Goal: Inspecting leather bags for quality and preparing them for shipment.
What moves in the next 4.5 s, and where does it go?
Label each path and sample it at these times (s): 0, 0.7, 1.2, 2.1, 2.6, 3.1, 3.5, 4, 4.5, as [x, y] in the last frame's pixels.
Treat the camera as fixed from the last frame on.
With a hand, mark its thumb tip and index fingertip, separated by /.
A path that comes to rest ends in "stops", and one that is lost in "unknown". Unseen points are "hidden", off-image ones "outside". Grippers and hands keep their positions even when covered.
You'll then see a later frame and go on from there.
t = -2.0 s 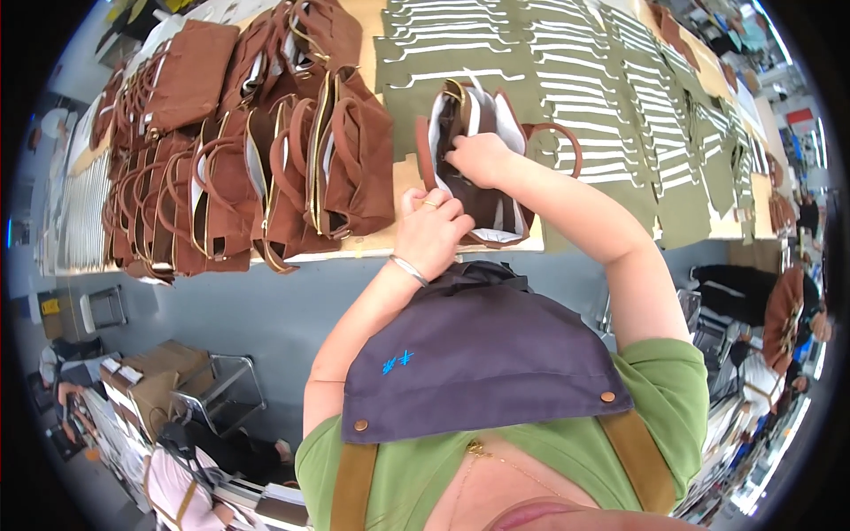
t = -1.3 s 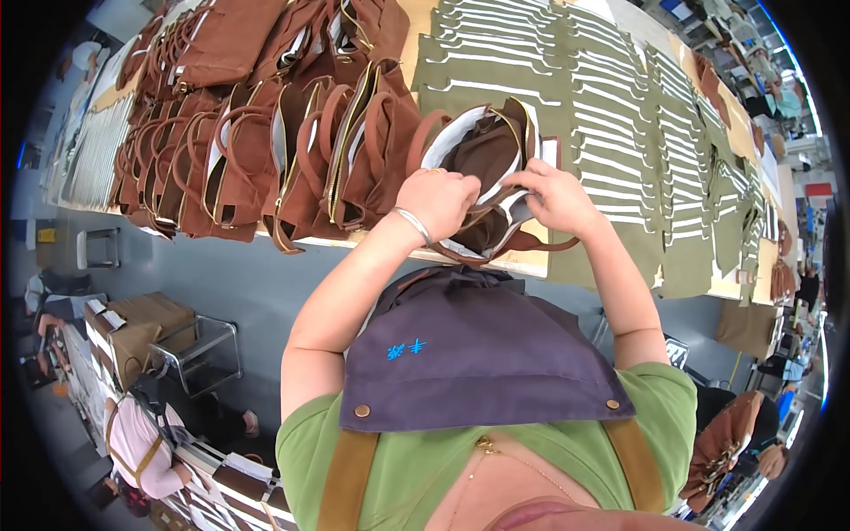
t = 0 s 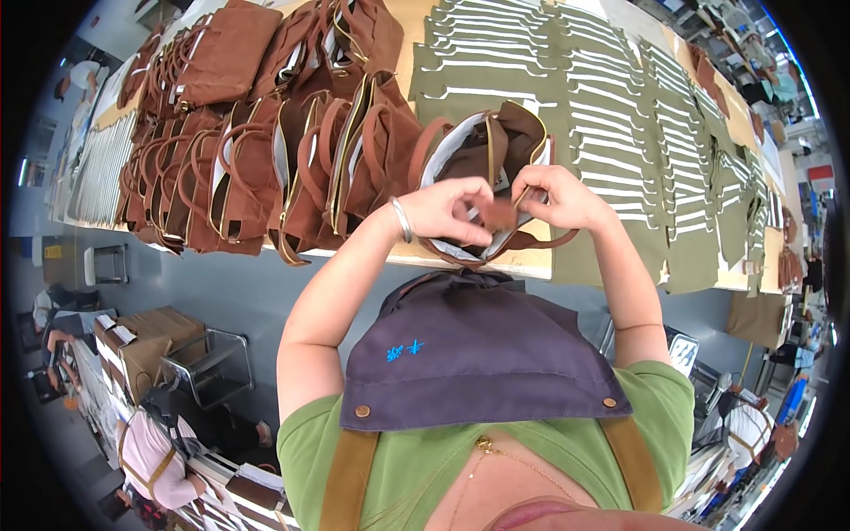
brown leather handbag with gold zipper: [483, 183] [477, 187] [474, 187] [493, 220] [486, 223] [483, 229] stops
left hand: [486, 244]/[497, 211] [469, 188]/[465, 173] [464, 260]/[462, 240] [501, 242]/[496, 234] [498, 236]/[491, 229] [493, 243]/[488, 236] [499, 249]/[492, 241] [502, 259]/[493, 249] [498, 257]/[491, 248]
right hand: [524, 205]/[514, 200] [501, 205]/[510, 197] [491, 239]/[488, 216] [539, 201]/[527, 185] [524, 208]/[521, 201] [521, 218]/[503, 211] [528, 229]/[503, 225] [531, 236]/[508, 232] [535, 234]/[508, 231]

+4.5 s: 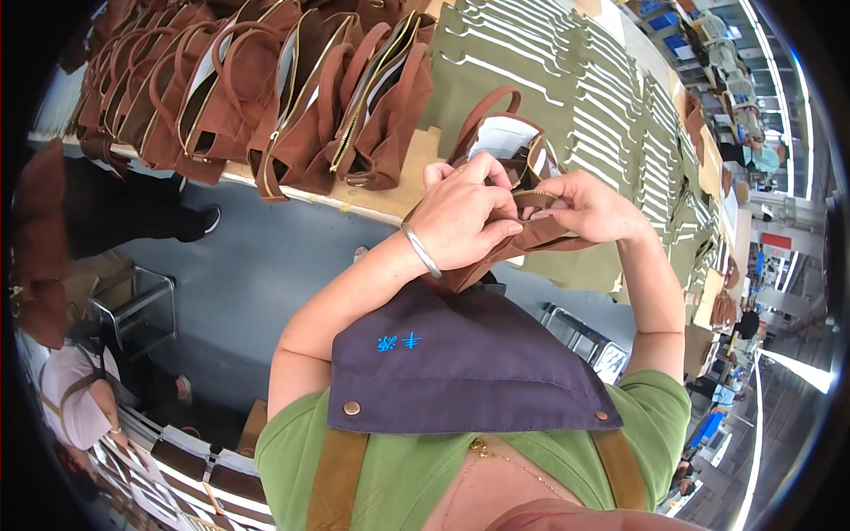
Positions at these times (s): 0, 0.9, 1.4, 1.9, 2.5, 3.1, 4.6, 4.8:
left hand: [511, 235]/[504, 223] [513, 234]/[504, 226] [513, 234]/[504, 223] [504, 231]/[514, 212] [508, 220]/[504, 208] [517, 189]/[512, 188] stops
right hand: [548, 220]/[521, 210] [545, 216]/[525, 215] [533, 228]/[525, 220] [534, 229]/[528, 222] [537, 216]/[532, 198] [538, 222]/[540, 199] [536, 202]/[541, 200] [535, 203]/[544, 203]

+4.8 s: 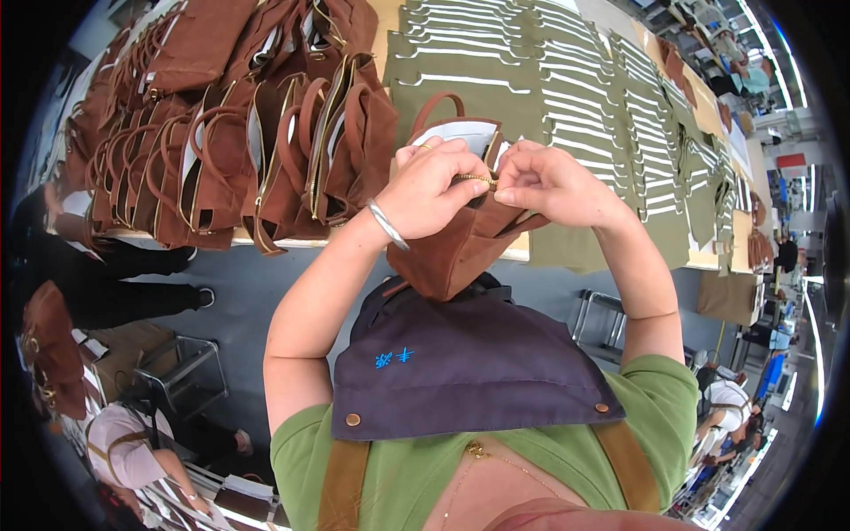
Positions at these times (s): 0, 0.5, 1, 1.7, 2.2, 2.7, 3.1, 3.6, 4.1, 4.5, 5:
brown leather handbag with gold zipper: [461, 212] [463, 212] [461, 214] [466, 206] [462, 216] [483, 209] [493, 210] [496, 203] stops
left hand: [477, 187]/[475, 187] [479, 191]/[475, 190] [488, 209]/[479, 194] [506, 230]/[502, 223] [436, 178]/[460, 170] [460, 205]/[466, 190] [455, 212]/[466, 192] [450, 174]/[457, 158] [451, 167]/[463, 154] [462, 209]/[472, 180] [461, 207]/[469, 183]
right hand: [499, 199]/[509, 196] [499, 197]/[506, 192] [502, 201]/[499, 174] [526, 205]/[517, 164] [518, 213]/[501, 166] [534, 211]/[522, 177] [526, 191]/[525, 177] [504, 181]/[502, 170] [503, 205]/[493, 197] stops

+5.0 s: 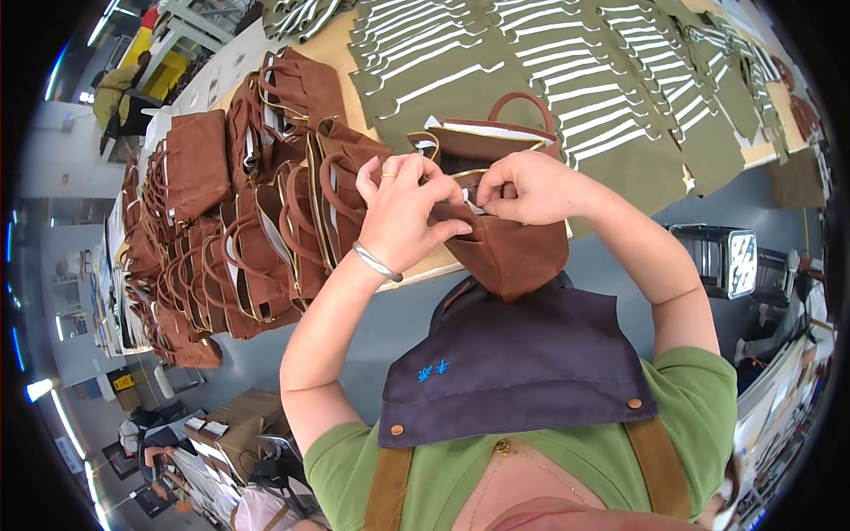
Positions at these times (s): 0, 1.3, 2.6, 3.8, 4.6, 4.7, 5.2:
left hand: [459, 228]/[455, 205] [463, 228]/[448, 215] [461, 211]/[452, 209] [460, 210]/[449, 209] [465, 209]/[455, 197] [462, 217]/[453, 205] [452, 229]/[447, 216]
right hand: [495, 209]/[487, 209] [494, 228]/[489, 225] [488, 201]/[486, 197] [482, 198]/[480, 196] [486, 205]/[486, 202] [484, 213]/[483, 208] [479, 246]/[485, 227]

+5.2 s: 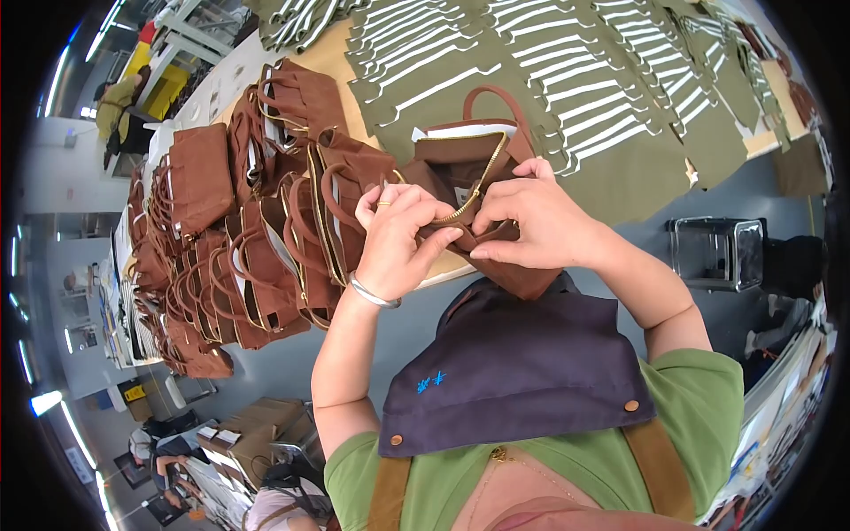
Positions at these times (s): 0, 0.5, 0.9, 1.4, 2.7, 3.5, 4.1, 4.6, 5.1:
brown leather handbag with gold zipper: [483, 210] [489, 209] [491, 206] [486, 206] [463, 230] [464, 233] [466, 237] [465, 233] [470, 222]
left hand: [455, 236]/[449, 223] [456, 222]/[449, 209] [457, 228]/[453, 211] [448, 215]/[440, 198] [461, 256]/[461, 250] [454, 269]/[453, 253] [459, 265]/[445, 262] [461, 269]/[451, 265] [405, 216]/[376, 191]
right hand: [481, 252]/[486, 233] [476, 244]/[488, 232] [474, 239]/[484, 229] [477, 245]/[479, 201] [495, 230]/[483, 230] [486, 255]/[485, 245] [484, 258]/[484, 251] [486, 262]/[484, 252] [511, 142]/[491, 110]

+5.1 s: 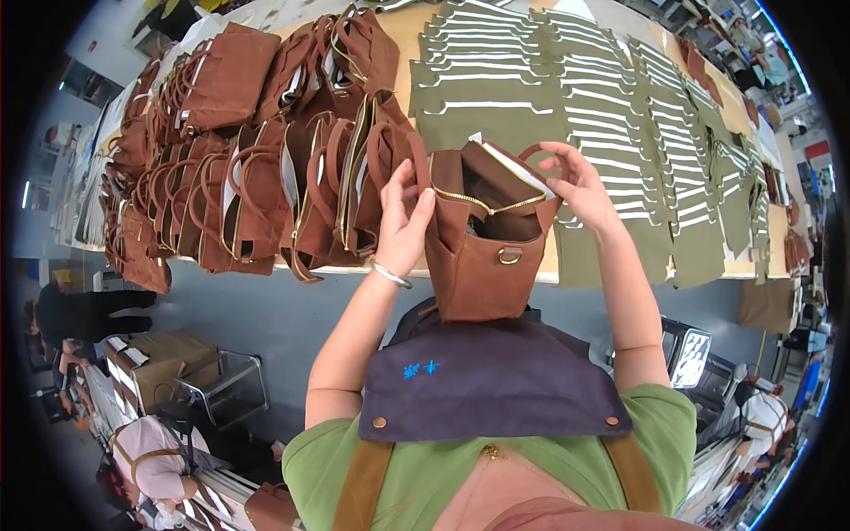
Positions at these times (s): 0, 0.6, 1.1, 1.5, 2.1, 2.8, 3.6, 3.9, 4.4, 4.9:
brown leather handbag with gold zipper: [486, 228] [495, 148] [501, 220] [506, 220] [513, 223] [519, 240] stops
left hand: [436, 197]/[415, 164] [486, 227]/[475, 184] [447, 211]/[451, 206] [457, 222]/[455, 215] [491, 144]/[487, 126] [534, 168]/[539, 168] [533, 174]/[533, 166] stops
right hand: [548, 176]/[542, 144] [574, 196]/[567, 182] [579, 205]/[576, 210] [592, 222]/[573, 216] [534, 155]/[543, 145] [546, 189]/[559, 188] [549, 180]/[548, 177] [548, 178]/[544, 178] stops

